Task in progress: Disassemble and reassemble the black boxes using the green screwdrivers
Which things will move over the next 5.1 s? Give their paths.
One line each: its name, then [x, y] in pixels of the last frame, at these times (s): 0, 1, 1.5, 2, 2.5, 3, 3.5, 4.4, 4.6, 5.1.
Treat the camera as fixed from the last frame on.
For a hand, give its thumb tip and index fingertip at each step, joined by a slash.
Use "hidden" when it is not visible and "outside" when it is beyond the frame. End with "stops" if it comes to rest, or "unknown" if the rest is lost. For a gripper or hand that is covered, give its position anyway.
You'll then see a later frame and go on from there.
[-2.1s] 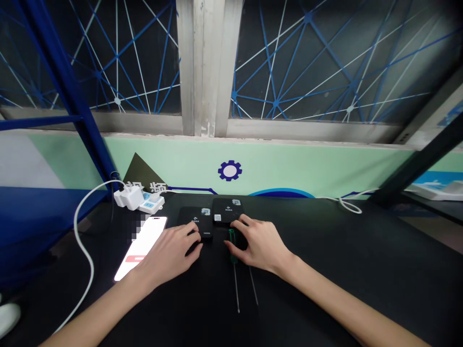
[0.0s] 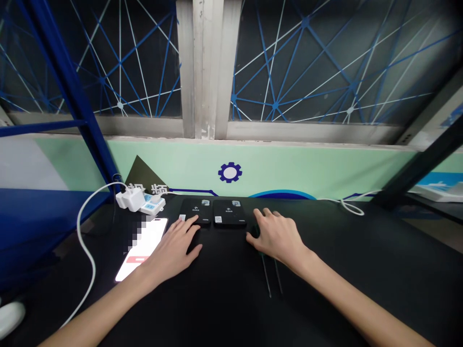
black box with logo and stickers: [229, 213] [228, 232] [224, 248] [223, 259] [222, 257] [222, 249] [221, 238] [223, 246] [221, 250] [217, 253]
left hand: [199, 245]/[201, 230] [198, 245]/[202, 230] [200, 240]/[203, 231] [207, 247]/[207, 237] [205, 243]/[206, 236] [200, 230]/[203, 226] [196, 223]/[201, 232] [198, 221]/[205, 234] [197, 222]/[204, 235] [197, 229]/[203, 229]
right hand: [249, 230]/[255, 218] [233, 233]/[234, 239] [235, 253]/[231, 258] [232, 246]/[223, 244] [228, 263]/[223, 234] [229, 257]/[223, 225] [234, 238]/[229, 217] [243, 251]/[231, 242] [243, 262]/[230, 249] [232, 283]/[219, 261]

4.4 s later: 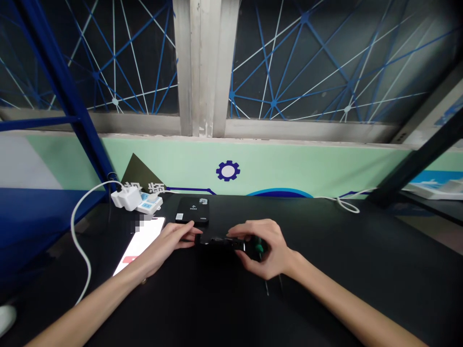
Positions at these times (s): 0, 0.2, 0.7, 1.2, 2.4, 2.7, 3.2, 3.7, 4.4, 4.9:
black box with logo and stickers: [221, 245] [219, 248] [214, 251] [214, 252] [214, 252] [214, 252] [216, 256] stops
green and black screwdriver: [260, 249] [260, 249] [260, 249] [260, 249] [240, 245] [247, 241] [250, 215] [242, 217] [236, 214] [236, 216]
left hand: [195, 220]/[203, 233] [194, 220]/[202, 233] [194, 227]/[201, 228] [200, 231]/[203, 231] [200, 236]/[203, 232] [201, 240]/[203, 228] [202, 244]/[206, 232] [202, 243]/[206, 232] [204, 240]/[208, 232] [205, 240]/[209, 232]
right hand: [241, 250]/[229, 240] [241, 260]/[228, 248] [229, 281]/[217, 260] [246, 215]/[265, 220] [236, 219]/[242, 228] [246, 211]/[250, 222] [262, 196]/[263, 201] [252, 202]/[252, 196] [235, 215]/[228, 215] [236, 215]/[224, 217]

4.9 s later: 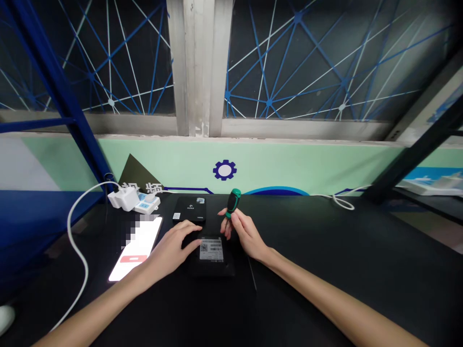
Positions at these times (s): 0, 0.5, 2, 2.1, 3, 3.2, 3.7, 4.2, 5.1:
right hand: [232, 213]/[220, 216] [220, 224]/[228, 224] [222, 223]/[224, 229] [221, 224]/[223, 228] [221, 227]/[232, 228] [222, 224]/[230, 228] [223, 223]/[223, 228] [224, 221]/[230, 222] [224, 222]/[220, 224]

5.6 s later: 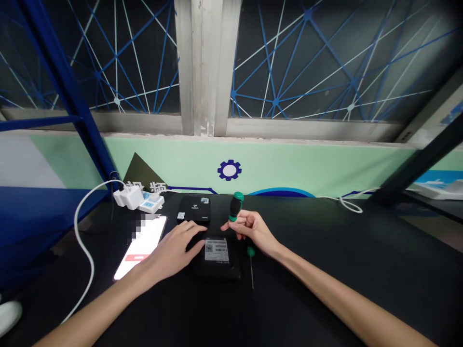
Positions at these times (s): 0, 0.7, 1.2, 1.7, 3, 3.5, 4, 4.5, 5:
green and black screwdriver: [233, 218] [233, 217] [233, 218] [233, 217] [237, 213] [245, 212] [248, 222] [238, 227] [239, 227]
right hand: [228, 223]/[234, 227] [228, 222]/[223, 220] [229, 223]/[233, 226] [228, 223]/[226, 227] [232, 221]/[231, 224] [237, 215]/[235, 219] [240, 216]/[231, 223] [229, 223]/[232, 230] [231, 221]/[232, 229]

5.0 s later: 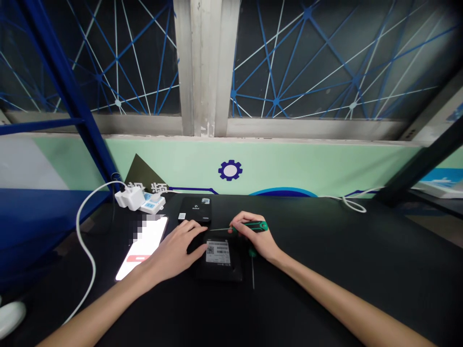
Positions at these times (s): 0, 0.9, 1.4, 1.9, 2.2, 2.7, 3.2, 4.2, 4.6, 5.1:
black box with logo and stickers: [219, 258] [214, 268] [213, 264] stops
green and black screwdriver: [240, 227] [246, 228] [247, 228] [252, 225] [252, 226] [247, 222] [232, 218] [232, 219] [232, 217] [235, 220]
left hand: [206, 244]/[211, 230] [199, 248]/[181, 258] [204, 242]/[181, 266] [204, 241]/[182, 266] [200, 237]/[182, 250] stops
right hand: [232, 222]/[234, 230] [243, 217]/[242, 228] [244, 217]/[242, 228] [246, 209]/[249, 225] [247, 209]/[250, 226] [236, 211]/[244, 218] [230, 217]/[225, 217] [225, 226]/[233, 231] [228, 224]/[225, 230] [224, 229]/[231, 229]

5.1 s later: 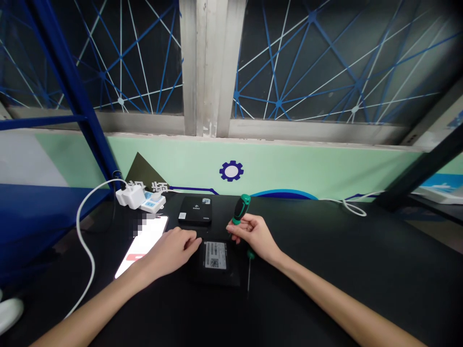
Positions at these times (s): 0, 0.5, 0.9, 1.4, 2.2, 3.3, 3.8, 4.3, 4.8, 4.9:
left hand: [200, 239]/[184, 250] [200, 239]/[184, 250] [200, 239]/[184, 250] [201, 237]/[200, 232] stops

